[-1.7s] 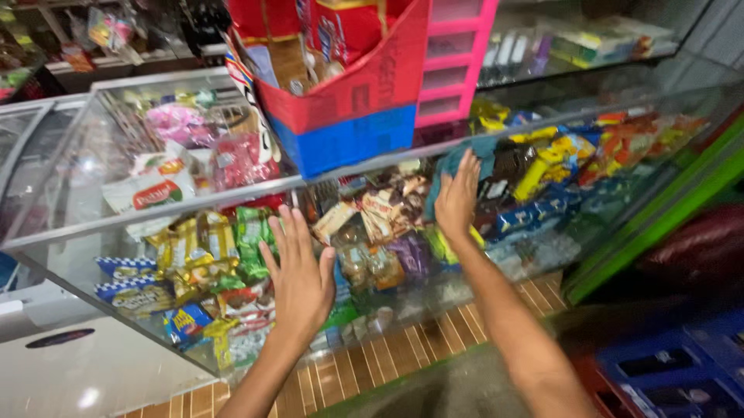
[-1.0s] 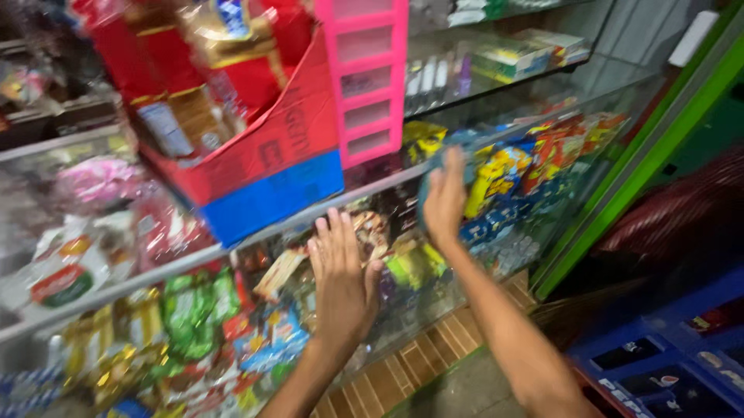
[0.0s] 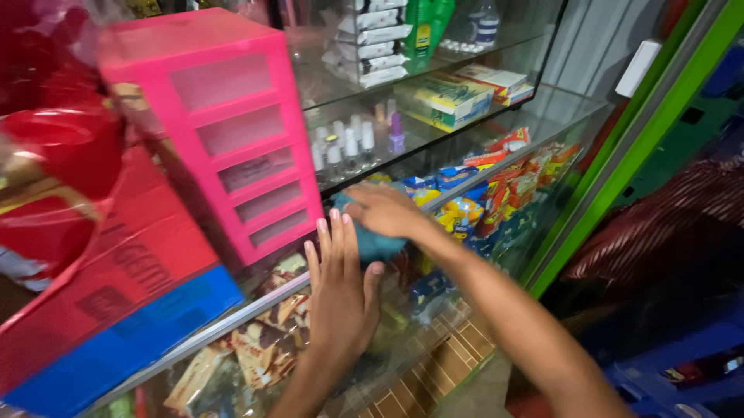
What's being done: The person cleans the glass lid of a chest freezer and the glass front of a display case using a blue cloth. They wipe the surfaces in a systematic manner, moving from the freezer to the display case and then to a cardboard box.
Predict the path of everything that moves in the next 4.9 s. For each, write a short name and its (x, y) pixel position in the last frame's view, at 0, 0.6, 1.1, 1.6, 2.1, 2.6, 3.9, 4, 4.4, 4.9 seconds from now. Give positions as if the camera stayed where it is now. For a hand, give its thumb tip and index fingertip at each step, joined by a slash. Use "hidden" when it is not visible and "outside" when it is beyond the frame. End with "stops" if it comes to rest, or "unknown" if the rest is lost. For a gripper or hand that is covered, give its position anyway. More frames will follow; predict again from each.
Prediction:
teal blue cleaning cloth: (372, 230) (462, 182) (530, 148) (544, 13) outside outside outside outside (403, 119) outside
left hand: (379, 261)/(343, 215) (479, 186)/(441, 160) (465, 120)/(420, 81) outside outside outside outside outside outside outside
right hand: (355, 201)/(357, 186) (444, 163)/(442, 149) (528, 118)/(530, 116) outside (401, 23)/outside (344, 14)/outside outside outside (413, 131)/(381, 108) outside

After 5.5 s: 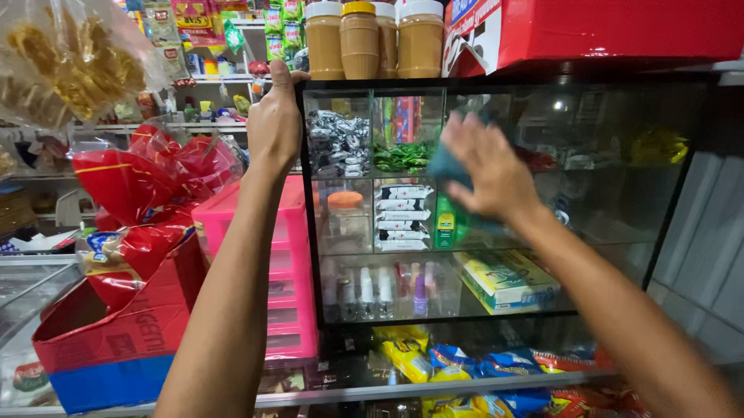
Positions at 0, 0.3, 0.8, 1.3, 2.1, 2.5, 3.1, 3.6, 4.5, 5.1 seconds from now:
teal blue cleaning cloth: (463, 168) (408, 131) (532, 173) (572, 184) (649, 188) (633, 292) (562, 218) (412, 240) (347, 385) (512, 367)
left hand: (274, 62)/(306, 79) (301, 78)/(311, 81) (317, 79)/(320, 77) (339, 151)/(323, 150) (472, 227)/(443, 190) (532, 222)/(509, 182) (486, 237)/(460, 198) (359, 253)/(323, 215) (212, 394)/(158, 366) (354, 359)/(322, 323)
right hand: (445, 193)/(443, 137) (374, 143)/(398, 86) (520, 180)/(535, 151) (575, 165)/(607, 131) (614, 187)/(641, 173) (638, 318)/(616, 284) (538, 223)/(554, 189) (412, 273)/(391, 228) (340, 391)/(337, 365) (512, 354)/(515, 343)

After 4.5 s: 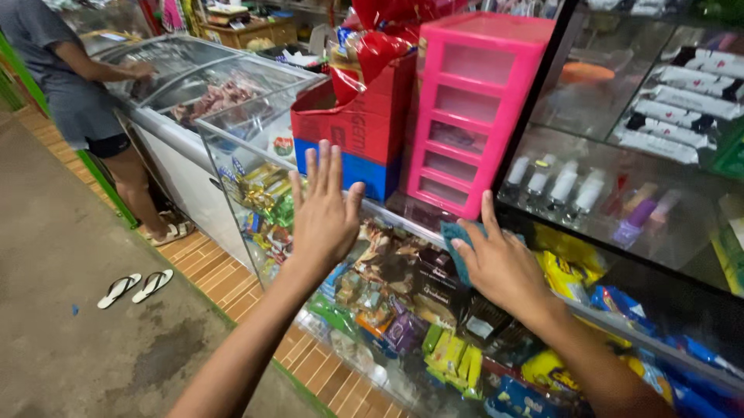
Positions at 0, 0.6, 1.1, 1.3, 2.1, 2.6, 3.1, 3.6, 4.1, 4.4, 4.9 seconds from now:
teal blue cleaning cloth: (467, 246) (684, 341) outside outside outside outside outside outside outside outside outside
left hand: (360, 187)/(332, 149) (486, 224)/(468, 177) (551, 139)/(527, 81) (584, 87)/(559, 18) outside/(559, 15) (572, 1)/(557, 17) (575, 11)/(561, 17) (576, 10)/(563, 9) (590, 8)/(572, 18) (637, 3)/outside outside
right hand: (459, 246)/(466, 226) (697, 328)/(712, 324) outside outside outside outside outside outside outside outside outside

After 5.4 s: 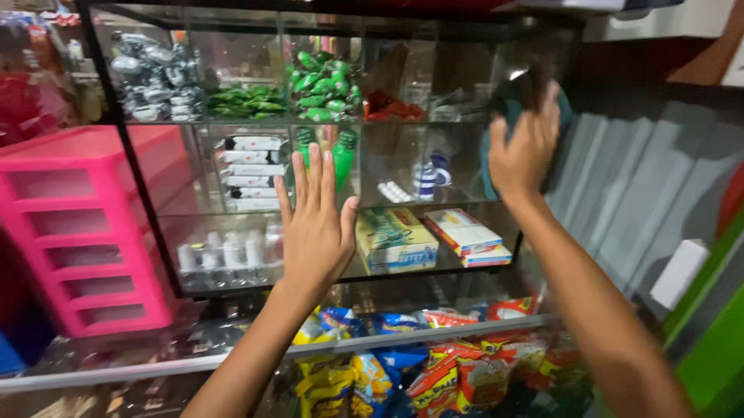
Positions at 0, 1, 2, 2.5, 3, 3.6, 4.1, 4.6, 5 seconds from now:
teal blue cleaning cloth: (521, 137) (383, 257) (493, 249) (353, 265) (203, 237) (228, 268) (281, 176) (184, 213) (156, 225)
left hand: (354, 200)/(324, 153) (309, 248)/(280, 207) (317, 268)/(292, 231) (227, 270)/(196, 234) (188, 273)/(146, 239) (178, 280)/(140, 244) (177, 286)/(136, 249) (169, 285)/(126, 249) (169, 283)/(128, 246)
right hand: (485, 124)/(510, 113) (394, 276)/(364, 249) (499, 264)/(464, 251) (368, 281)/(323, 271) (207, 253)/(175, 240) (223, 311)/(212, 295) (265, 172)/(266, 134) (200, 223)/(147, 192) (175, 235)/(131, 200)

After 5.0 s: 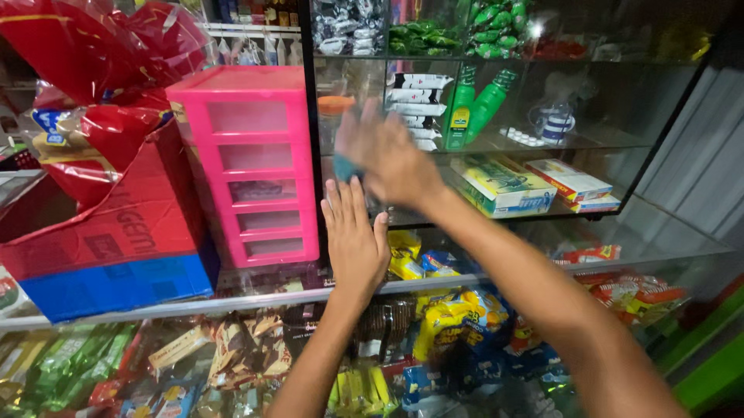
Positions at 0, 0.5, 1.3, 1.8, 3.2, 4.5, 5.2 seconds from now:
teal blue cleaning cloth: (360, 157) (480, 82) (392, 8) (443, 85) (569, 80) (635, 143) (493, 141)
left hand: (383, 212)/(349, 175) (326, 89)/(270, 26) (292, 78)/(256, 18) (289, 80)/(250, 15) (292, 84)/(255, 25) (324, 81)/(289, 26) (447, 149)/(421, 106)
right hand: (370, 168)/(346, 130) (454, 81)/(474, 26) (358, 18)/outside (426, 106)/(412, 50) (574, 38)/(618, 34) (636, 120)/(686, 96) (480, 170)/(476, 129)

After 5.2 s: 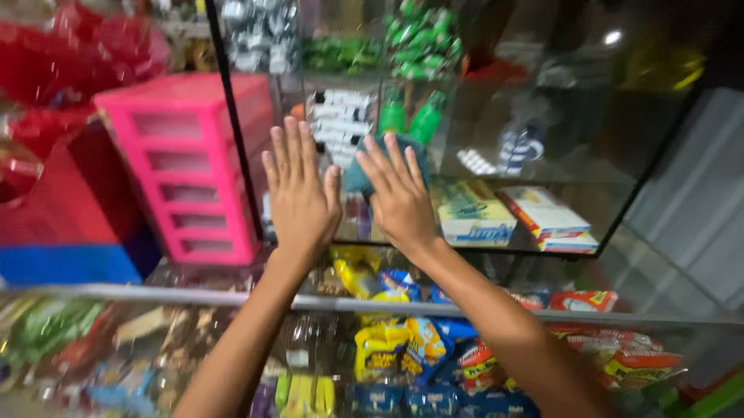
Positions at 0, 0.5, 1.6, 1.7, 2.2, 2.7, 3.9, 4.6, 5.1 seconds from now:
teal blue cleaning cloth: (384, 166) (244, 310) (138, 402) (144, 390) (212, 282) (399, 130) (315, 34) (446, 48) (455, 129)
left hand: (334, 169)/(299, 124) (200, 318)/(151, 293) outside outside (156, 261)/(97, 235) (299, 138)/(254, 89) (237, 87)/(187, 22) (268, 81)/(222, 21) (337, 99)/(301, 43)
right hand: (375, 194)/(358, 152) (271, 305)/(236, 282) (154, 387)/(114, 378) (163, 376)/(123, 365) (242, 271)/(201, 238) (396, 148)/(375, 107) (306, 63)/(276, 8) (421, 32)/outside (442, 145)/(424, 109)

